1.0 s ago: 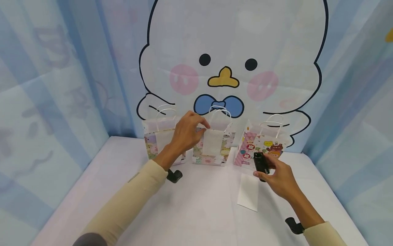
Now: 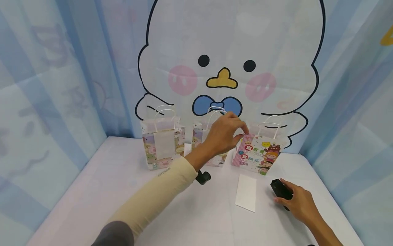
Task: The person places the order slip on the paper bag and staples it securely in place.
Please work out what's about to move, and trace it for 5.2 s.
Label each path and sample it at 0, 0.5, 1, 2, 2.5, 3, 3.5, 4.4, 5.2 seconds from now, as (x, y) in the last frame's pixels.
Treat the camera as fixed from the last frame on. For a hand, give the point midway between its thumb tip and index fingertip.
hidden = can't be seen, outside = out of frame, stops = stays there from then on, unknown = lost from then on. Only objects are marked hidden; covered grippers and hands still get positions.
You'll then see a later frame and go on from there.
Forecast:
black stapler: (281, 191) (283, 195) (281, 197) (288, 199) stops
white order slip: (246, 193) (246, 193) (246, 193) (246, 193) (245, 190) (243, 185) (251, 174) (260, 156) (261, 153)
left hand: (246, 135) (254, 138) stops
right hand: (277, 187) (277, 192) (274, 191) (246, 189) (246, 189) (248, 186) (255, 175) (264, 160) (278, 191)

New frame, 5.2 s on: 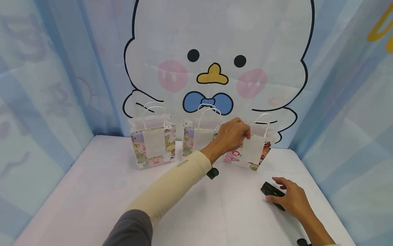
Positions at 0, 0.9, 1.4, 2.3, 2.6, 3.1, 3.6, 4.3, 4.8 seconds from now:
black stapler: (274, 195) (272, 187) (271, 168) (270, 139) (271, 133) (261, 133) (262, 133) (267, 133) (285, 147)
right hand: (269, 187) (267, 186) (268, 165) (267, 139) (267, 134) (257, 133) (257, 133) (264, 131) (280, 145)

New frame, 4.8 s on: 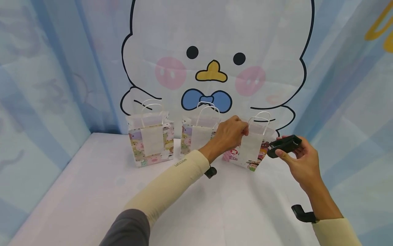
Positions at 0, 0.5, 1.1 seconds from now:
black stapler: (284, 146) (278, 175) (280, 189)
right hand: (279, 144) (272, 171) (276, 185)

